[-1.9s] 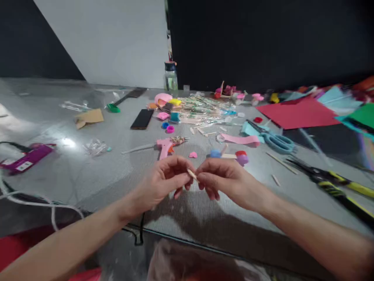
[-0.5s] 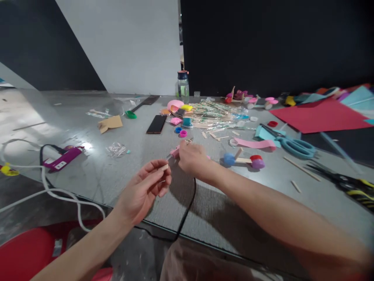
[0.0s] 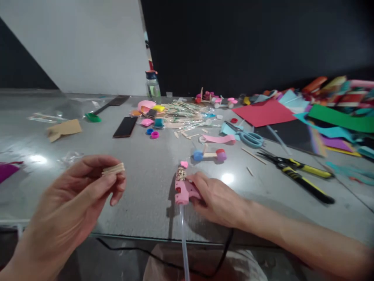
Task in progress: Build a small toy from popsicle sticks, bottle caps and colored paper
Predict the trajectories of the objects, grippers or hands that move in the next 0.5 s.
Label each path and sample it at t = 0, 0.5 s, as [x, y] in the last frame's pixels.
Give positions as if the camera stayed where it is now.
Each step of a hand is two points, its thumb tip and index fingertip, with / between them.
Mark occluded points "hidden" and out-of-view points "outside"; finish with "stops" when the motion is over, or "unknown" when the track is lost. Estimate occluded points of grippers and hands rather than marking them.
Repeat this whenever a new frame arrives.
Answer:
pink hot glue gun: [183, 188] [279, 161]
small panel of joined wooden sticks: [114, 169] [181, 152]
left hand: [117, 170]/[114, 161] [185, 155]/[185, 152]
right hand: [197, 201]/[186, 183] [276, 168]/[261, 172]

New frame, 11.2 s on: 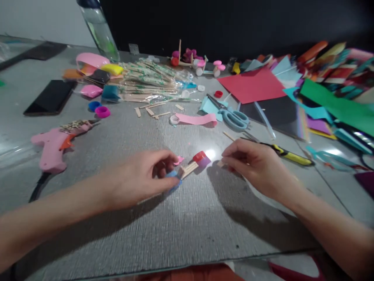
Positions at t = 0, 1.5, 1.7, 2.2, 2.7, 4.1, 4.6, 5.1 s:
small panel of joined wooden sticks: [221, 163] [218, 179] [211, 179] [205, 179] hidden [206, 181] [199, 169] [193, 163]
stick toy with bottle cap wheels: [189, 169] [207, 195] [210, 195] [211, 195] [211, 195] [212, 194] [206, 178] [203, 166]
left hand: [182, 176]/[179, 167] [196, 182]/[201, 172] [199, 183]/[201, 175] [201, 183]/[201, 177] [200, 182]/[201, 178] [200, 185]/[203, 177] [195, 174]/[201, 162] [190, 167]/[194, 156]
right hand: [223, 159]/[224, 161] [218, 181]/[213, 182] [219, 179]/[205, 183] [219, 179]/[208, 186] [216, 183]/[207, 187] [216, 177]/[208, 170] [220, 177]/[217, 176] [221, 180]/[220, 173]

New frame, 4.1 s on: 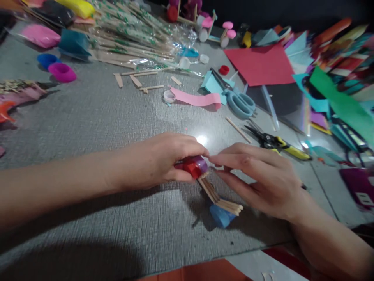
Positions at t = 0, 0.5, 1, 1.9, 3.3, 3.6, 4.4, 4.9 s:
small panel of joined wooden sticks: [204, 176] [196, 161] [189, 153] [186, 143] [190, 146] [195, 151] [200, 157] [200, 156]
stick toy with bottle cap wheels: [209, 190] [205, 172] [201, 158] [185, 163] [176, 156] [180, 157] [183, 159] [184, 159]
left hand: [196, 180]/[200, 171] [191, 167]/[199, 153] [185, 158]/[191, 145] [166, 124]/[178, 116] [146, 120]/[137, 135] [148, 127]/[152, 121] [169, 166]/[166, 159] [169, 165]/[167, 158]
right hand: [219, 173]/[210, 165] [221, 173]/[216, 170] [219, 173]/[219, 166] [212, 172]/[209, 181] [197, 154]/[197, 145] [201, 161]/[201, 146] [203, 159]/[198, 159] [203, 158]/[200, 158]

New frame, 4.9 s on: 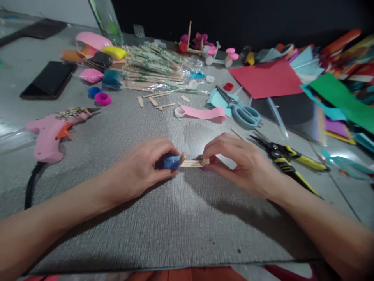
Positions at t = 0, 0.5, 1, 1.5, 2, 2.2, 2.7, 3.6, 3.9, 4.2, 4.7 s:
small panel of joined wooden sticks: [205, 162] [204, 159] [206, 159] [205, 158] [202, 147] [201, 148] [201, 148] [201, 151] stops
stick toy with bottle cap wheels: [191, 164] [191, 163] [192, 161] [192, 161] [188, 150] [188, 151] [188, 151] [189, 152] stops
left hand: [179, 169]/[177, 163] [178, 170]/[178, 160] [177, 167]/[178, 160] [178, 167]/[180, 155] [173, 156]/[178, 142] [152, 125]/[161, 125] [150, 164]/[151, 159] [173, 156]/[178, 145] [175, 156]/[177, 148] stops
right hand: [208, 164]/[205, 163] [213, 162]/[208, 146] [207, 163]/[204, 163] [209, 163]/[204, 147] [208, 160]/[206, 146] [237, 129]/[237, 137] [249, 169]/[239, 167] [205, 150]/[200, 146] [204, 150]/[200, 147] [206, 150]/[203, 151] [206, 151]/[203, 153]

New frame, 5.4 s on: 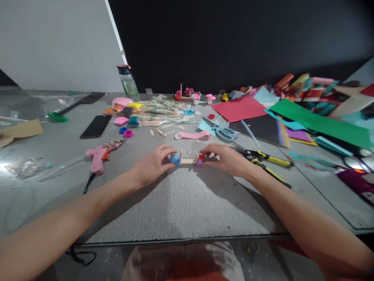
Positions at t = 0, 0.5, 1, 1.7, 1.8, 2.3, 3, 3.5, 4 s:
left hand: [175, 164]/[179, 156] [176, 163]/[180, 158] [177, 161]/[180, 154] [167, 153]/[163, 160] [165, 153]/[168, 155] [165, 154]/[167, 156] [168, 157]/[160, 167] [172, 161]/[171, 152] [172, 161]/[173, 153]
right hand: [202, 162]/[199, 155] [199, 163]/[194, 157] [199, 161]/[196, 154] [185, 190]/[186, 196] stops

